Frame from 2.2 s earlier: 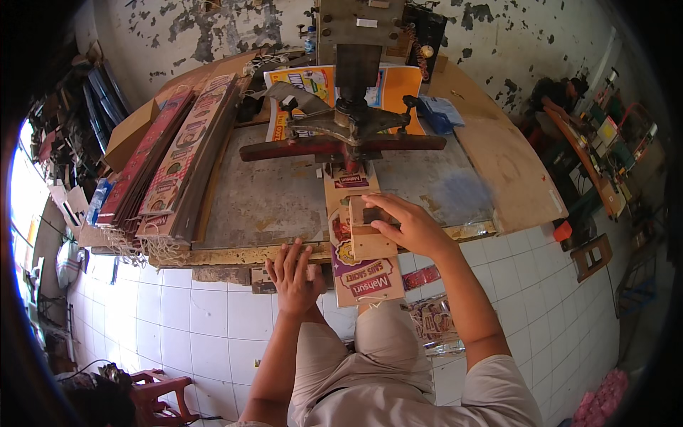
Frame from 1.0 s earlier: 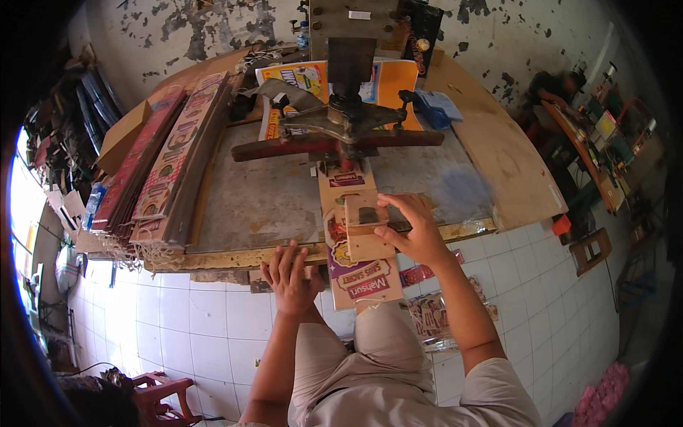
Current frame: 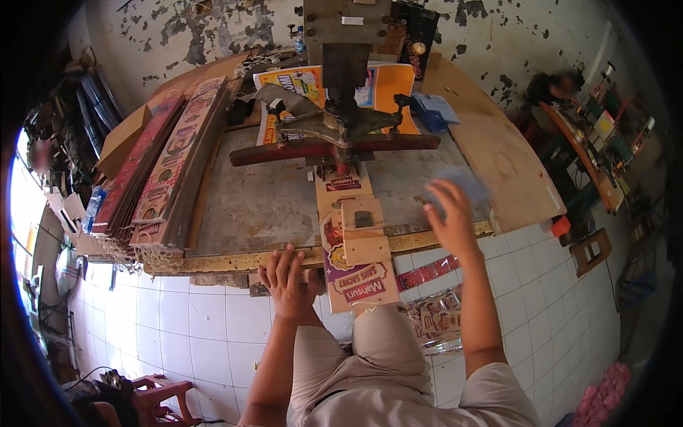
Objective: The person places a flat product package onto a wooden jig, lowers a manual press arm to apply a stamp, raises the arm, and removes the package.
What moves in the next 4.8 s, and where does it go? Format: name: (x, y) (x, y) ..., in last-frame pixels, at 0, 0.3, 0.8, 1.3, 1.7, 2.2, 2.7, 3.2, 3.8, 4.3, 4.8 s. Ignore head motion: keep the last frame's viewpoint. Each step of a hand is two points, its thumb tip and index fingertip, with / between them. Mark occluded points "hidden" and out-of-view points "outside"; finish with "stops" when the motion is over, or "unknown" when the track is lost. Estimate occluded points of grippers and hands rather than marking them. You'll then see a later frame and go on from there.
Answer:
wooden jig block: (364, 232) (364, 232) (364, 232) (364, 232) (364, 232) (364, 232) (363, 231) (377, 213) (354, 225) (344, 182) (344, 183)
left hand: (308, 271)/(299, 253) (308, 273)/(299, 253) (310, 272)/(300, 254) (308, 272)/(299, 254) (308, 272)/(299, 253) (307, 273)/(298, 254) (309, 272)/(298, 254) (326, 262)/(320, 237) stops
right hand: (428, 206)/(430, 186) (384, 235)/(380, 212) (382, 235)/(377, 217) (382, 234)/(372, 207) (381, 232)/(376, 211) (381, 236)/(382, 221) (376, 266)/(375, 244) (385, 257)/(387, 235) (371, 262)/(366, 244) (352, 207)/(351, 191) (354, 205)/(349, 191)

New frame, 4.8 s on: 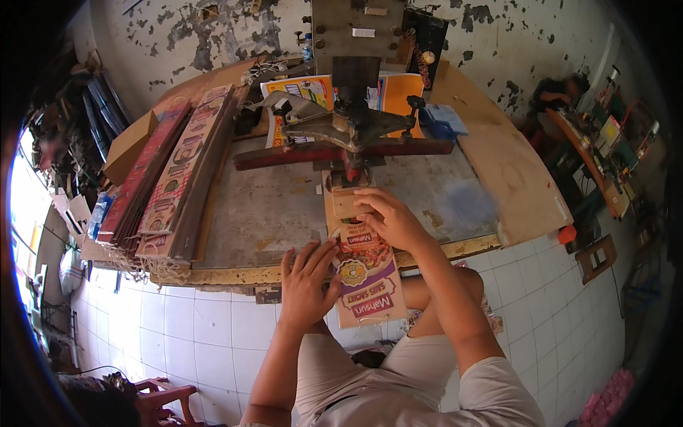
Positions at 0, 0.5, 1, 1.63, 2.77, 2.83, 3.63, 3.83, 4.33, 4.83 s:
wooden jig block: (353, 196) (351, 197) (352, 198) (350, 199) (353, 200) (354, 199) (354, 199) (354, 199) (354, 197) (427, 217)
left hand: (336, 277)/(334, 250) (336, 279)/(334, 251) (336, 279)/(333, 250) (330, 280)/(333, 249) (322, 224)/(320, 199) (320, 217)/(320, 193) (320, 214)/(325, 183) (320, 214)/(325, 182) (311, 243)/(305, 215) (302, 285)/(289, 259)
right hand: (363, 218)/(358, 204) (361, 219)/(360, 206) (362, 216)/(364, 203) (380, 208)/(375, 195) (363, 222)/(364, 198) (363, 222)/(364, 198) (361, 222)/(364, 196) (362, 221)/(365, 196) (363, 217)/(365, 198) (434, 247)/(445, 230)

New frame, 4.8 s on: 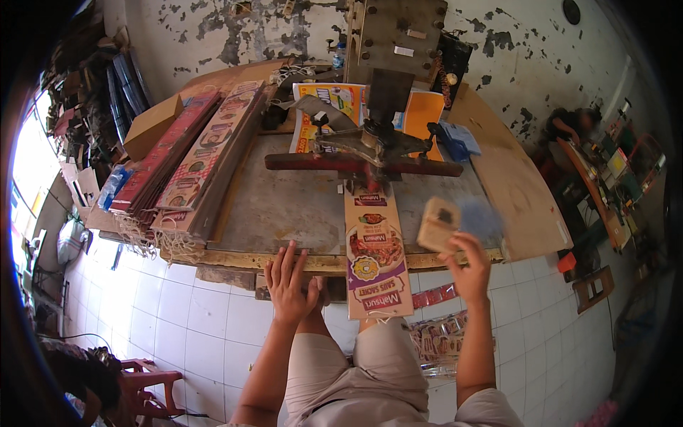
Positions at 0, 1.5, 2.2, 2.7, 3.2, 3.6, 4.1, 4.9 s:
wooden jig block: (439, 225) (484, 213) stops
left hand: (313, 278)/(303, 252) (310, 279)/(300, 259) (309, 279)/(301, 259) (309, 279)/(301, 258) (309, 279)/(303, 258) (309, 280)/(303, 258) (310, 279)/(305, 257) (331, 177)/(329, 166)
right hand: (441, 255)/(453, 239) (438, 274)/(448, 256) (438, 274)/(448, 255) (439, 274)/(449, 254) (439, 273)/(448, 255) (440, 272)/(448, 255) (437, 277)/(446, 255) (384, 323)/(389, 290)

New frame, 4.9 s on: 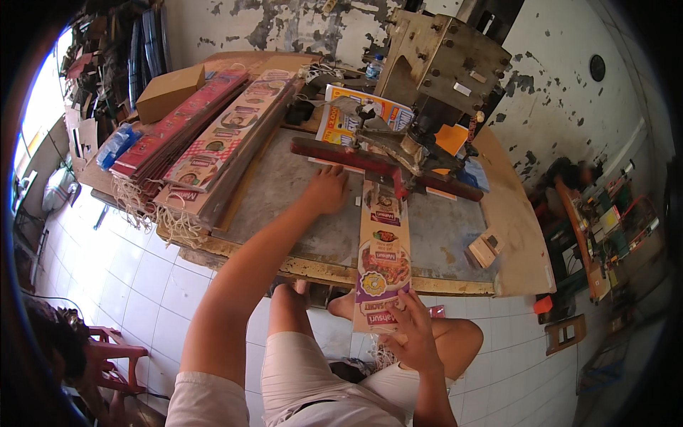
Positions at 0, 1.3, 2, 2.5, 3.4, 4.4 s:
flat Mahsuri printed package: (384, 254) (390, 246) (392, 230) (395, 230) (382, 229) (385, 235)
left hand: (347, 185)/(346, 174) (383, 143)/(388, 137) (385, 128)/(390, 118) (376, 135)/(380, 136) (350, 249)/(349, 215) (356, 263)/(360, 233)
right hand: (379, 338)/(389, 307) (385, 330)/(395, 299) (388, 304)/(396, 275) (390, 296)/(399, 265) (380, 281)/(387, 251) (381, 286)/(387, 255)

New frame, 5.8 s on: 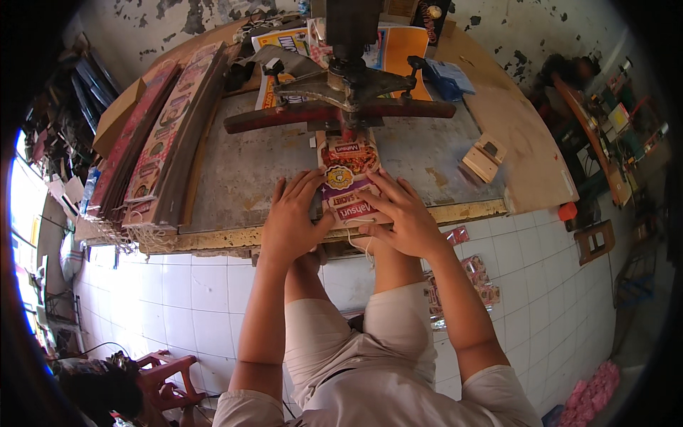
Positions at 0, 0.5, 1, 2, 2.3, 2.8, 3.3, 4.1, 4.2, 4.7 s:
wooden jig block: (485, 158) (484, 157) (387, 183) (374, 189) stops
small clear plastic sheet: hidden hidden hidden hidden hidden (463, 162) (452, 171) (456, 168) (461, 168) (458, 159)
right hand: (362, 232)/(359, 194) (475, 173)/(484, 155) (398, 218)/(401, 196) (453, 188)/(464, 167) (455, 188)/(462, 171) (471, 164)/(469, 163) (464, 170)/(465, 167) (468, 169)/(464, 164) (469, 168)/(464, 162) (466, 172)/(468, 158)

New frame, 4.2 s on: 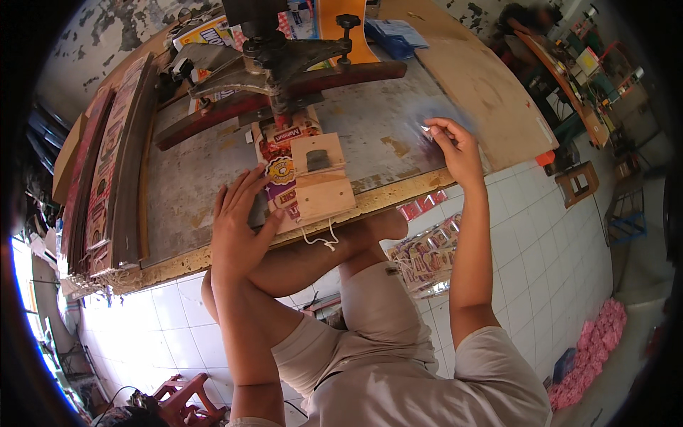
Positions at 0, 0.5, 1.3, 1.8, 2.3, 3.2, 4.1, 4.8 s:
small clear plastic sheet: (424, 130) (419, 121) (451, 119) (428, 130) (430, 114) (432, 122) (483, 100) (298, 134)
right hand: (432, 129)/(426, 123) (430, 134)/(429, 118) (463, 124)/(461, 120) (445, 127)/(442, 125) (431, 134)/(447, 107) (438, 131)/(444, 115) (482, 124)/(495, 107) (332, 149)/(312, 130)

